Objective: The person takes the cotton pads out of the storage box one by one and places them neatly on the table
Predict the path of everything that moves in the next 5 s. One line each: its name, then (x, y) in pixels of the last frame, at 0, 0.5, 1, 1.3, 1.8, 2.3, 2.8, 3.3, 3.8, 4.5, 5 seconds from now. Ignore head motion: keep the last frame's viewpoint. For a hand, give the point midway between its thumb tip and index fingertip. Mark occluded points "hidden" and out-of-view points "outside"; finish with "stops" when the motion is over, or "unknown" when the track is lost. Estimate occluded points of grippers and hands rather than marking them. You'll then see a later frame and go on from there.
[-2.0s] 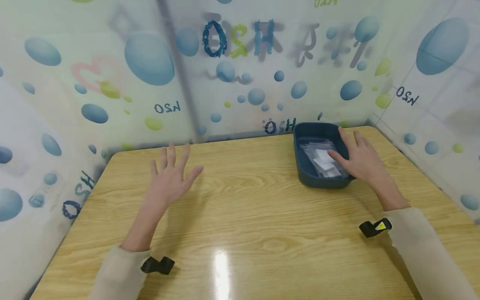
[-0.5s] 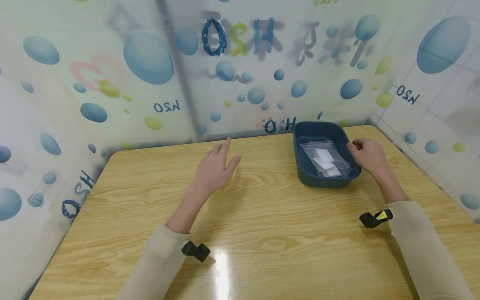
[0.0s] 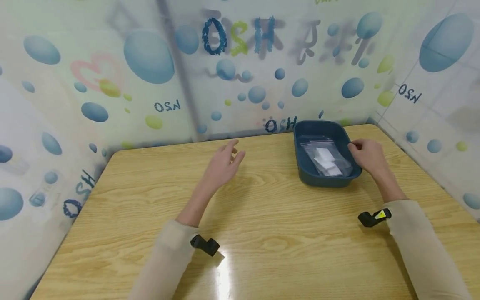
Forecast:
dark blue plastic storage box: (326, 154) (322, 154) (318, 154) (315, 154) (313, 154) (311, 155) stops
cotton pad in clear zip bag: (325, 154) (325, 154) (325, 154) (325, 154) (325, 154) (325, 154) (325, 154) (325, 154) (315, 152) (318, 148) (318, 145)
left hand: (238, 145) (249, 144) (263, 140) (271, 139) (283, 137) (293, 142) (297, 143) (297, 144) (296, 146) (304, 152) (302, 151)
right hand: (347, 143) (343, 144) (338, 145) (336, 146) (333, 147) unknown

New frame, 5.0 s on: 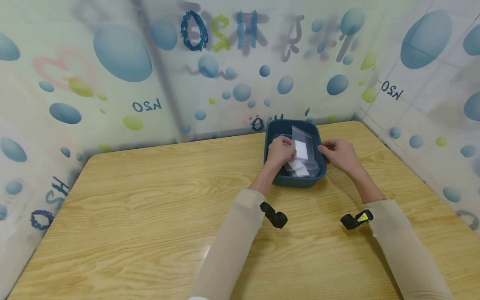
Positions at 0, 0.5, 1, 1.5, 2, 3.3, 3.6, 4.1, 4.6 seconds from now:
dark blue plastic storage box: (295, 153) (296, 153) (296, 153) (298, 154) (301, 153) (305, 153) stops
cotton pad in clear zip bag: (301, 149) (300, 141) (298, 137) (286, 137) (274, 136) (255, 141) (254, 145) (255, 150) (258, 153)
left hand: (289, 150) (287, 140) (285, 136) (275, 136) (263, 136) (244, 141) (243, 145) (246, 150) (246, 153)
right hand: (316, 147) (316, 147) (315, 147) (318, 146) (320, 145) (325, 144) stops

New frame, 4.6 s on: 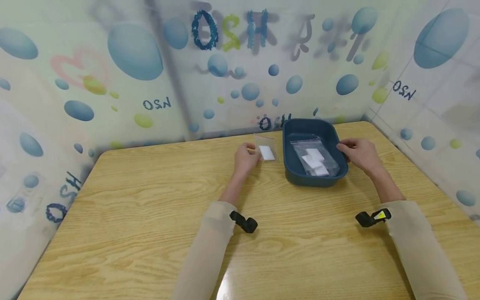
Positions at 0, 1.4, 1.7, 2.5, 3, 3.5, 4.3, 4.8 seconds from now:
left hand: (253, 152) (253, 147) (255, 144) (266, 136) (272, 132) (285, 132) (301, 143) (303, 145)

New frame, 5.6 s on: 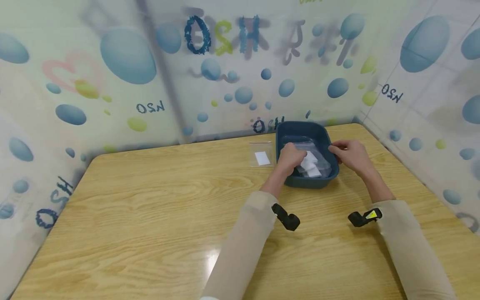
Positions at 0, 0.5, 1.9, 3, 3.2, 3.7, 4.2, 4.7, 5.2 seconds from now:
cotton pad in clear zip bag: (311, 157) (309, 153) (313, 145) (291, 140) (285, 140) (270, 137) (260, 135) (249, 136) (241, 140)
left hand: (299, 154) (297, 157) (301, 146) (278, 142) (272, 142) (258, 140) (249, 139) (238, 139) (230, 143)

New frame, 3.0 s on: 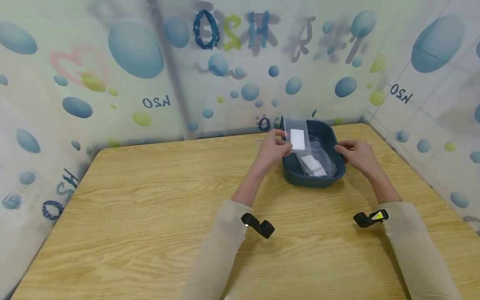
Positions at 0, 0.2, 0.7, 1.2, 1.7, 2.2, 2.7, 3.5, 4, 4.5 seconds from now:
cotton pad in clear zip bag: (298, 139) (291, 138) (277, 135) (266, 133) (255, 133) (247, 138) (241, 142) (242, 151) (245, 153) (246, 153)
left hand: (285, 141) (279, 140) (265, 137) (255, 136) (244, 136) (236, 140) (230, 143) (229, 151) (230, 154) (230, 156)

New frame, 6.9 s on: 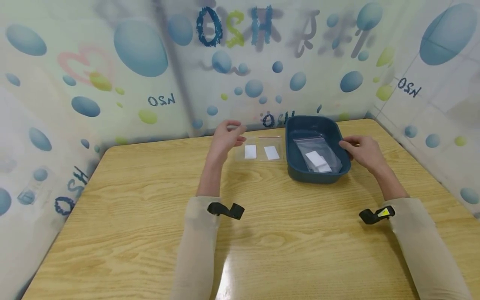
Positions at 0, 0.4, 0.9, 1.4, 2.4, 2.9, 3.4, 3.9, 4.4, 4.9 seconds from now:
cotton pad in clear zip bag: (316, 158) (316, 158) (316, 158) (316, 158) (316, 158) (319, 159) (321, 158) (323, 157) (322, 154) (323, 151)
left hand: (238, 125) (247, 123) (265, 127) (283, 134) (307, 143) (306, 143) (303, 144) (309, 152) (308, 145) (309, 141)

